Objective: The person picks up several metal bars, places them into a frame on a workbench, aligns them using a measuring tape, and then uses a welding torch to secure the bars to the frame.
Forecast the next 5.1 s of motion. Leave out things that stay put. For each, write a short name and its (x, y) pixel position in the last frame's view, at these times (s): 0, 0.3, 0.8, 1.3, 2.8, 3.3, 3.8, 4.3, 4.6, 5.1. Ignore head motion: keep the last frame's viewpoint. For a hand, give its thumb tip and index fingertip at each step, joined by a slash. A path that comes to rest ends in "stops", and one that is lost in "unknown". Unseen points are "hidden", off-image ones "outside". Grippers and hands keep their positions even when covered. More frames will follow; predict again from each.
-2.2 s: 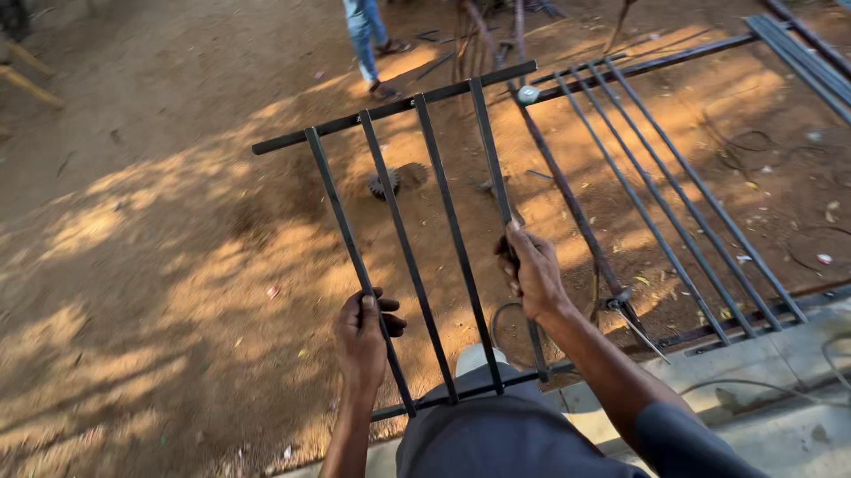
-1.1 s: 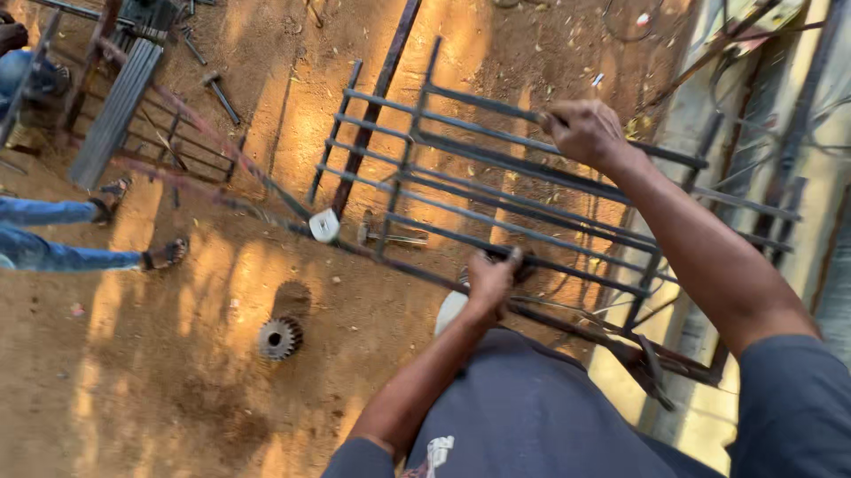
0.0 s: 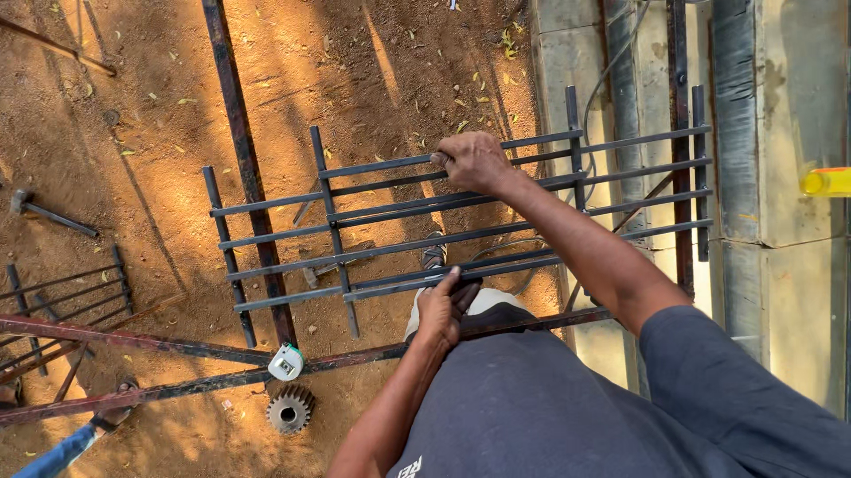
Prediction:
left hand: (455, 266)/(460, 271) (458, 261)/(457, 264) (456, 267)/(460, 267) (457, 274)/(460, 272) (436, 289)/(425, 279) (393, 275)/(395, 259) (394, 268)/(400, 253) (395, 268)/(400, 253) (399, 266)/(399, 253) (391, 264)/(392, 252)
right hand: (418, 151)/(434, 155) (417, 148)/(439, 155) (407, 149)/(432, 156) (422, 161)/(441, 163) (476, 256)/(489, 211) (530, 262)/(519, 245) (531, 253)/(519, 244) (534, 253)/(516, 243) (537, 256)/(517, 246) (547, 348)/(537, 334)

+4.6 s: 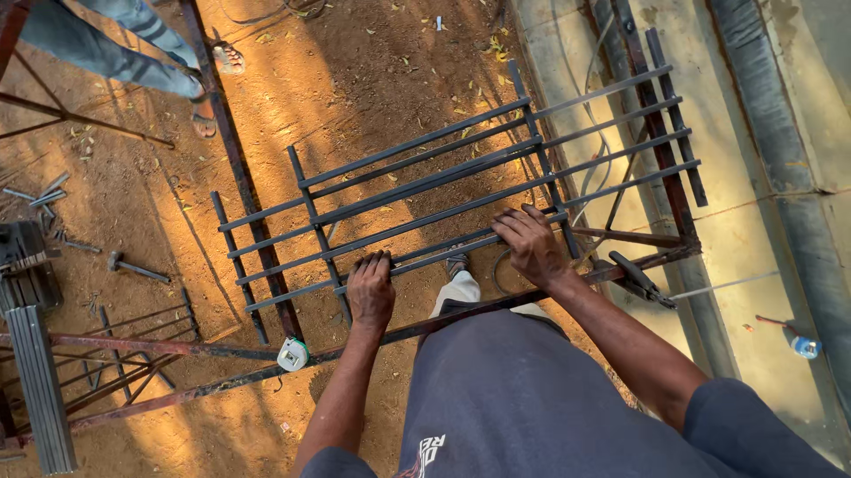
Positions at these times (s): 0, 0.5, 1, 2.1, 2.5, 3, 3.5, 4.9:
left hand: (387, 259)/(386, 248) (379, 259)/(378, 248) (563, 356)/(557, 329) unknown
right hand: (510, 225)/(489, 219) (541, 317)/(526, 302) (736, 445)/(734, 428) outside outside outside outside outside

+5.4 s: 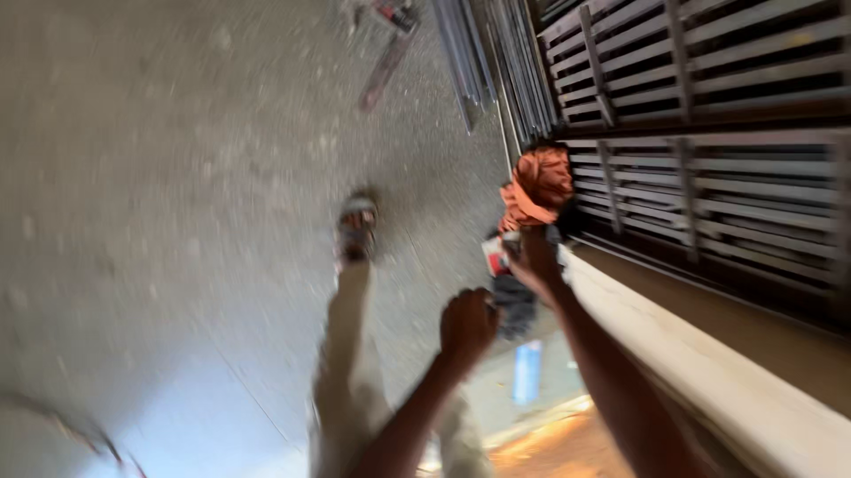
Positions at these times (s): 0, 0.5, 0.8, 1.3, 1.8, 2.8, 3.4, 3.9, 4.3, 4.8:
bundle of dark square metal bars: (463, 53) (448, 2) (447, 9) (436, 46) (442, 146) (453, 251) (459, 273) (468, 384) (461, 411) (459, 416)
left hand: (508, 305)/(494, 297) (453, 232)/(442, 228) (438, 231)/(428, 227) (442, 233)/(437, 230) (439, 273)/(433, 268) (433, 257)/(397, 255) (448, 266)/(430, 252) (458, 380)/(441, 385) (455, 395)/(455, 392) (448, 389)/(460, 378)
right hand: (491, 238)/(504, 214) (437, 81)/(496, 49) (440, 97)/(493, 67) (421, 160)/(468, 139) (419, 250)/(459, 232) (446, 256)/(458, 239) (454, 267)/(464, 251) (463, 371)/(469, 358) (458, 400)/(455, 386) (468, 381)/(469, 389)

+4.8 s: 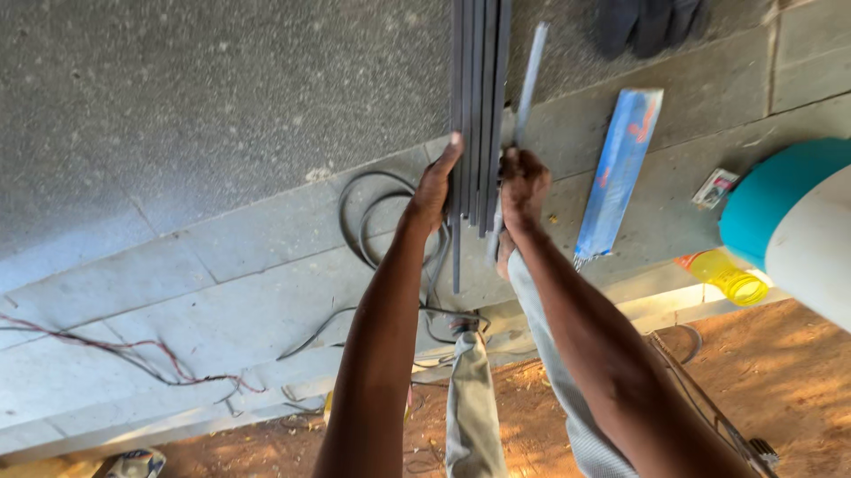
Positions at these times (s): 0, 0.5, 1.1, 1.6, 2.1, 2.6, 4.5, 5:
bundle of dark square metal bars: (479, 100) (480, 75) (486, 121) (455, 328) (468, 395) (466, 373) outside outside
left hand: (461, 130)/(487, 145) (461, 117)/(498, 144) (502, 211)/(520, 208) (467, 412)/(485, 403) (478, 404)/(501, 415) (470, 376)/(484, 386) unknown
right hand: (506, 120)/(504, 152) (495, 66)/(486, 63) (522, 87)/(517, 88) (455, 281)/(425, 256) (457, 328)/(440, 336) (449, 311)/(438, 321) outside outside

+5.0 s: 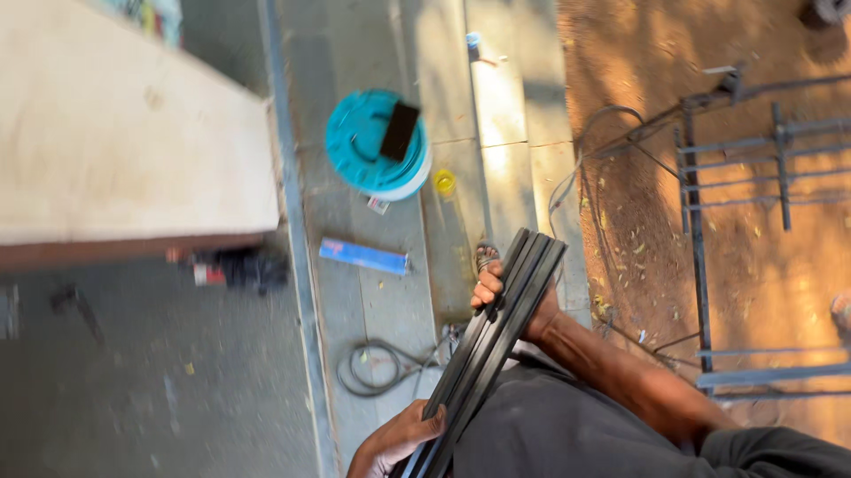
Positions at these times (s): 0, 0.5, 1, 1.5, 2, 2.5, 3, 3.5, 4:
bundle of dark square metal bars: (481, 356) (546, 223) (619, 67) outside outside outside outside outside outside
left hand: (446, 416)/(447, 430) (467, 256)/(454, 265) (524, 95)/(508, 100) outside/(596, 7) outside outside outside outside outside
right hand: (530, 259)/(503, 274) (667, 168)/(640, 171) (716, 52)/(694, 47) (767, 11)/outside outside outside outside outside outside

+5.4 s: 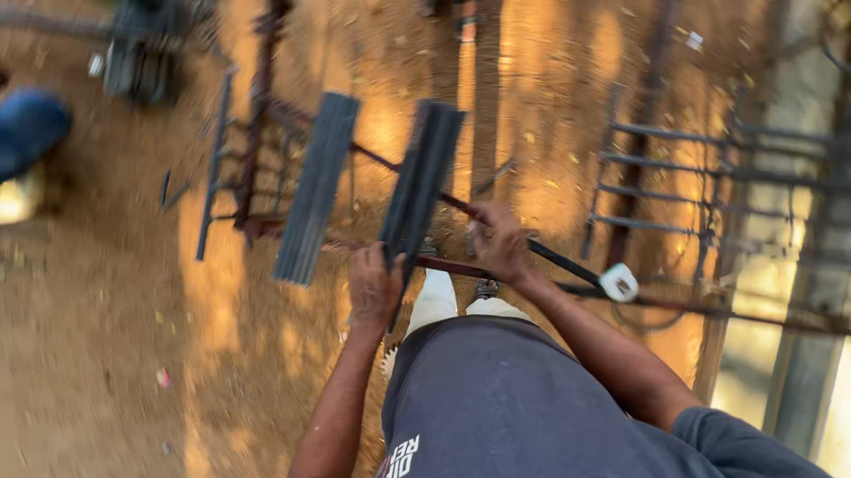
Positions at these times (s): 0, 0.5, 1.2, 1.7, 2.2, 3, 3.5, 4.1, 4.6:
single square metal bar: hidden hidden hidden (527, 233) (755, 213) (830, 141) (819, 154) (824, 147) (827, 144)
left hand: (402, 255)/(381, 242) (356, 232)/(355, 225) (390, 218)/(383, 219) (519, 247)/(515, 237) (699, 205)/(694, 195) (770, 134)/(775, 125) (752, 143)/(754, 142) (766, 131)/(765, 131) (779, 133)/(776, 126)
right hand: (472, 224)/(474, 209) (589, 315)/(591, 302) (573, 286)/(574, 275) (627, 262)/(638, 240) (806, 220)/(814, 213) outside outside outside outside

